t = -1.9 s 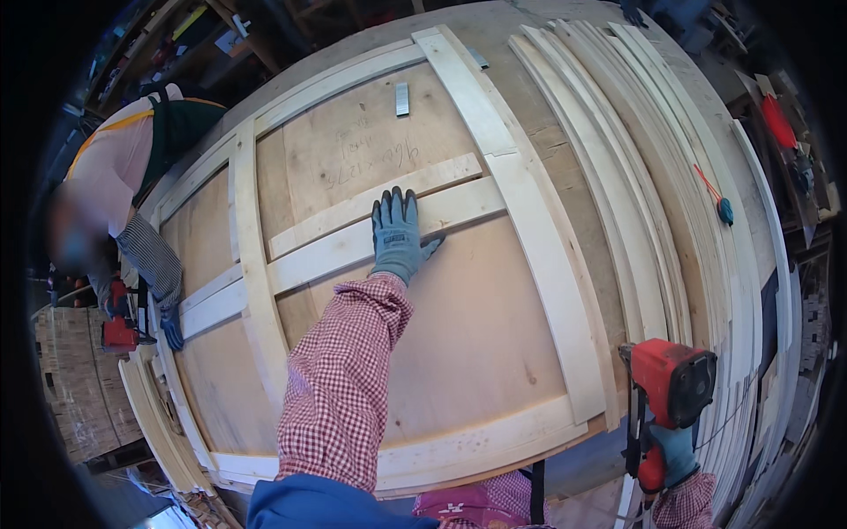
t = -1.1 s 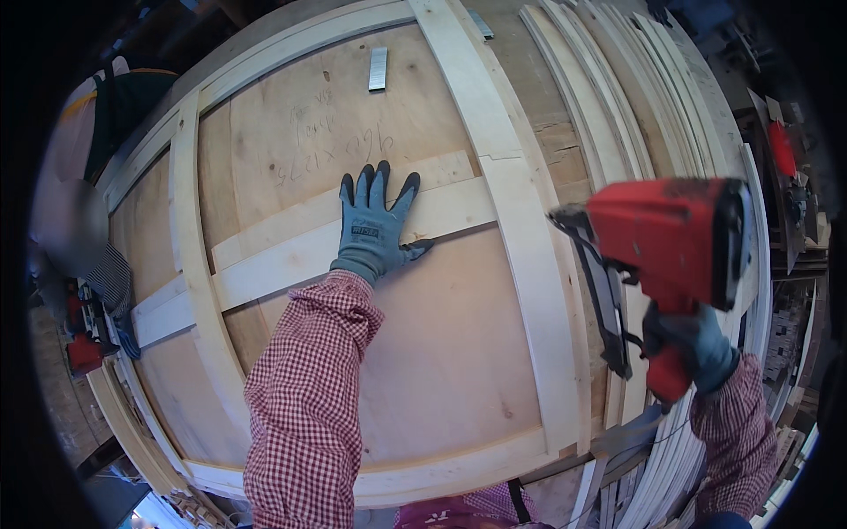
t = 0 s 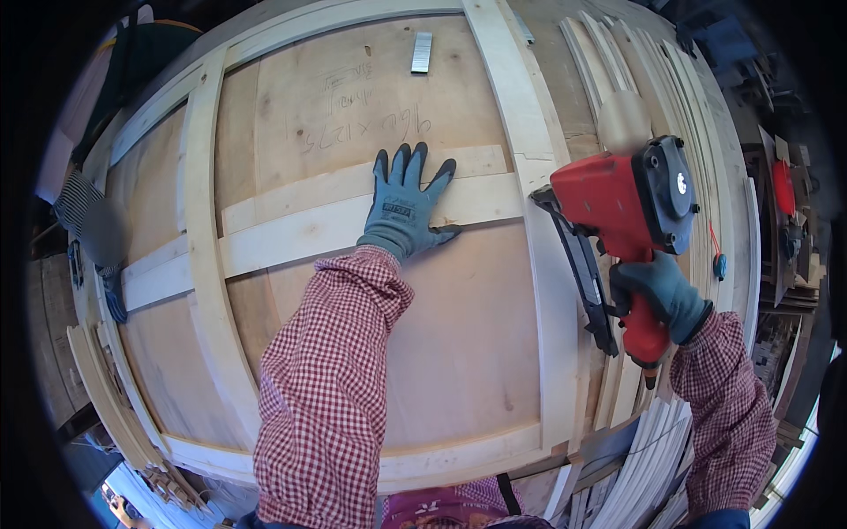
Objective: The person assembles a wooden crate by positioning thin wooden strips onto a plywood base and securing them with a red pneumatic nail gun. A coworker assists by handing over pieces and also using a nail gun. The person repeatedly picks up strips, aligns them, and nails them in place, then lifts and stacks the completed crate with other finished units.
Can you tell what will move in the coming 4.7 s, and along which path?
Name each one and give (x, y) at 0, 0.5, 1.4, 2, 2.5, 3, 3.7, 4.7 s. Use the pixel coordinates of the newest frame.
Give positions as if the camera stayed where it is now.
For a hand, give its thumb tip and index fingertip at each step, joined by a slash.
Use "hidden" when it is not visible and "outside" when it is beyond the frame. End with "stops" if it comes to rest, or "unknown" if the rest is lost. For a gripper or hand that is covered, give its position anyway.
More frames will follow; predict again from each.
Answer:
red pneumatic nail gun: (622, 218) (576, 205) (607, 376) (561, 383) (583, 390) (592, 387) (604, 380) (598, 390)
bunch of long wooden strips: (659, 112) (659, 112) (659, 112) (659, 112) (659, 112) (700, 309) (702, 322) (684, 299)
left hand: (455, 227)/(452, 163) (476, 352)/(450, 305) (471, 496)/(463, 473) (573, 423)/(561, 410) (602, 426)/(579, 409) (612, 423)/(590, 405) (622, 420)/(600, 399) (620, 427)/(594, 411)
right hand: (617, 273)/(615, 277) (570, 269)/(569, 255) (586, 404)/(592, 384) (623, 411)/(627, 391) (626, 388)/(650, 357) (652, 384)/(661, 362) (635, 390)/(652, 371) (601, 387)/(647, 349)

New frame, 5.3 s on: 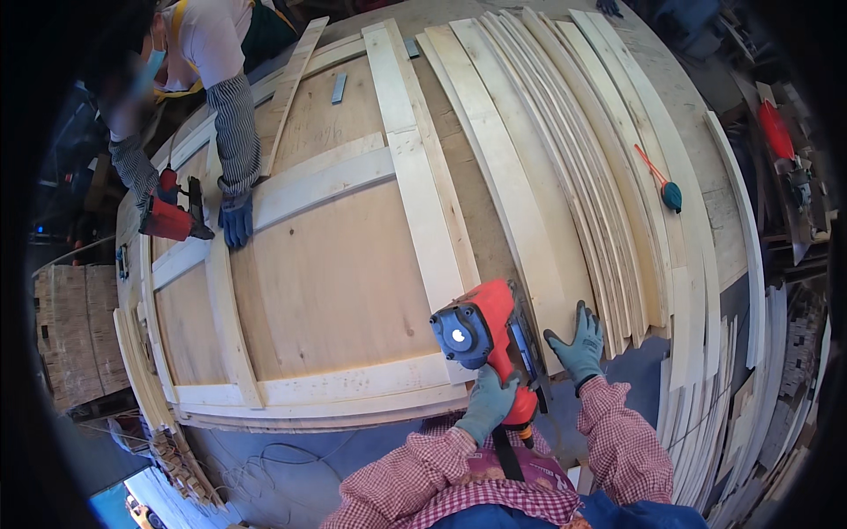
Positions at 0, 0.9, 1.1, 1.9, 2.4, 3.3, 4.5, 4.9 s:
red pneumatic nail gun: (483, 336) (494, 326) (498, 325) (496, 321) (502, 317) (548, 290) (557, 272) (582, 284)
short wooden brace strip: (290, 93) (290, 93) (290, 93) (290, 93) (290, 93) (290, 93) (290, 93) (332, 278)
left hand: (516, 373)/(493, 364) (531, 368)/(499, 351) (536, 368)/(505, 349) (537, 364)/(502, 343) (538, 360)/(507, 342) (550, 341)/(531, 320) (344, 435)/(311, 417) (339, 315)/(301, 284)
right hand: (545, 336)/(583, 301) (591, 323)/(623, 288) (588, 323)/(620, 290) (618, 301)/(652, 277) (614, 304)/(630, 285) (573, 370)/(579, 339) (562, 315)/(587, 293) (582, 322)/(611, 303)

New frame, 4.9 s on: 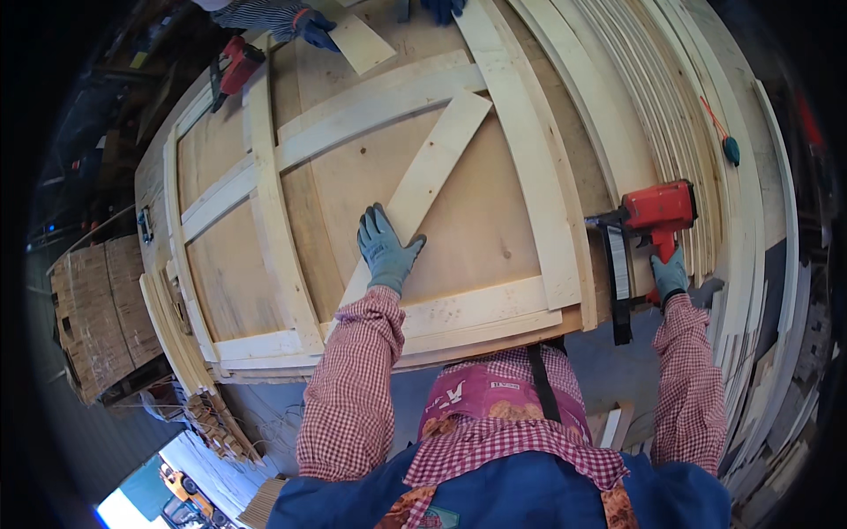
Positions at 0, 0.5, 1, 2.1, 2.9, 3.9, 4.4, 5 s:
red pneumatic nail gun: (652, 221) (655, 218) (656, 222) (675, 219) (672, 208) (445, 339) (416, 342) (419, 362)
short wooden brace strip: (413, 198) (401, 182) (415, 186) (390, 228) (331, 294) (343, 277) stops
left hand: (417, 239)/(374, 207) (425, 254)/(378, 225) (441, 243)/(397, 215) (448, 228)/(401, 202) (357, 339)/(346, 334) (354, 338)/(361, 328) stops
right hand: (652, 257)/(677, 242) (659, 275)/(681, 258) (657, 274)/(680, 255) (673, 243)/(682, 228) (670, 234)/(674, 223) (462, 376)/(466, 356) (421, 385)/(427, 362) (426, 397)/(423, 375)

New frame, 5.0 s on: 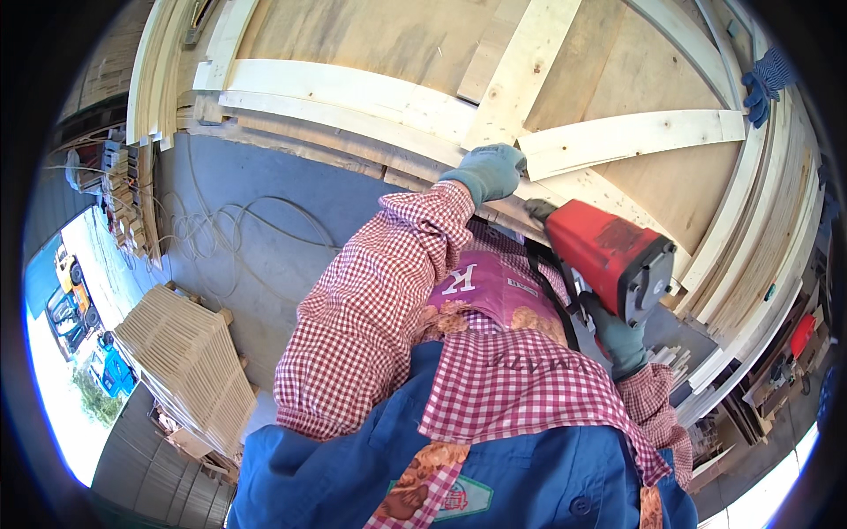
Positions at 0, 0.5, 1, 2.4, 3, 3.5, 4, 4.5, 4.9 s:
red pneumatic nail gun: (606, 259) (596, 258) (628, 273) (661, 218) (656, 198) (649, 205) (641, 194) (650, 204) (669, 205)
short wooden brace strip: (641, 135) (643, 132) (648, 126) (653, 125) (656, 127) (660, 136) (653, 121) (646, 116) (646, 116)
left hand: (512, 172)/(517, 172) (517, 172)/(521, 169) (530, 181)/(528, 126) (527, 179)/(523, 113) (531, 181)/(530, 118) (529, 179)/(532, 120) (506, 174)/(517, 109) (481, 169)/(488, 99) unknown
right hand: (587, 299)/(601, 274) (580, 299)/(598, 273) (622, 307)/(645, 289) (661, 275)/(665, 260) (661, 253)/(668, 242) (655, 259)/(660, 249) (643, 253)/(642, 247) (640, 269)/(639, 259) (654, 268)/(654, 258)

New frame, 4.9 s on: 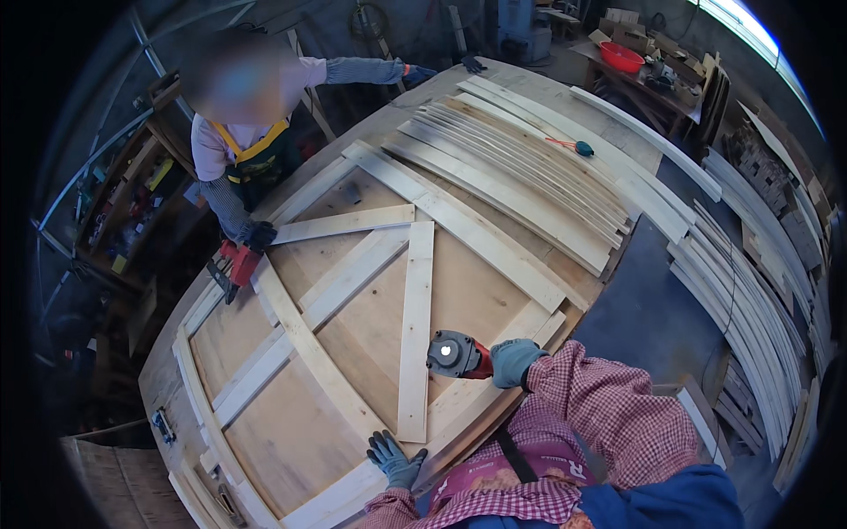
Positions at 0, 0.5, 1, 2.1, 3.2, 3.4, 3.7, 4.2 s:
red pneumatic nail gun: (459, 356) (463, 350) (448, 364) (455, 365) (479, 367) (559, 303) (607, 227) (605, 244)
right hand: (503, 376)/(503, 366) (504, 371)/(505, 361) (497, 372)/(493, 362) (499, 372)/(500, 362) (523, 379)/(525, 366) (572, 324)/(578, 310) (605, 246)/(610, 246) (608, 266)/(613, 257)

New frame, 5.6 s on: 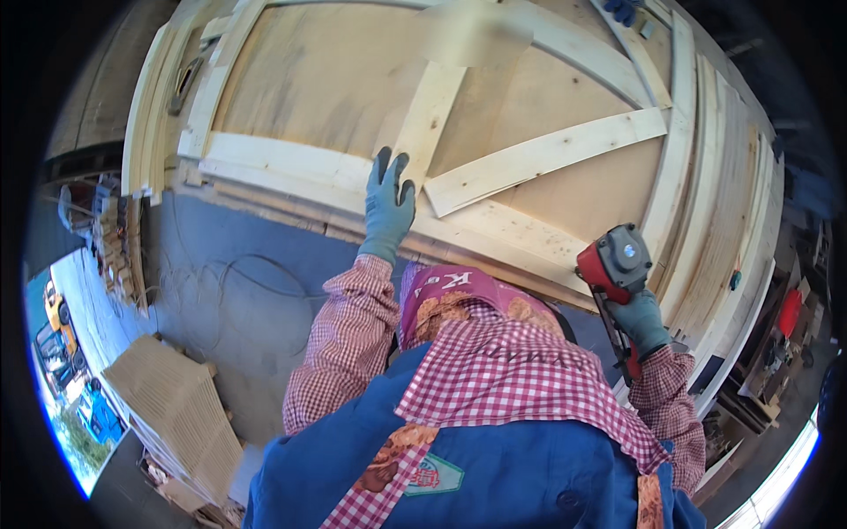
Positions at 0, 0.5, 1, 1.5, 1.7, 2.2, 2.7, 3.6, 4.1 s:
red pneumatic nail gun: (613, 268) (609, 308) (682, 275) (701, 244) (700, 243) (709, 183) (699, 145) (696, 201) (567, 254)
short wooden brace strip: (556, 152) (559, 145) (585, 142) (584, 146) (585, 145) (586, 146) (579, 148) (567, 144) (542, 157)
left hand: (405, 187)/(404, 157) (546, 180)/(532, 127) (575, 166)/(568, 120) (577, 169)/(572, 124) (578, 170)/(574, 125) (579, 167)/(576, 125) (579, 171)/(574, 129) (570, 178)/(569, 129) (452, 224)/(402, 176)
right hand: (604, 301)/(613, 286) (598, 333)/(601, 314) (675, 298)/(669, 289) (693, 267)/(688, 263) (693, 266)/(688, 263) (700, 196)/(695, 203) (689, 157)/(686, 162) (684, 221)/(682, 230) (558, 300)/(552, 285)

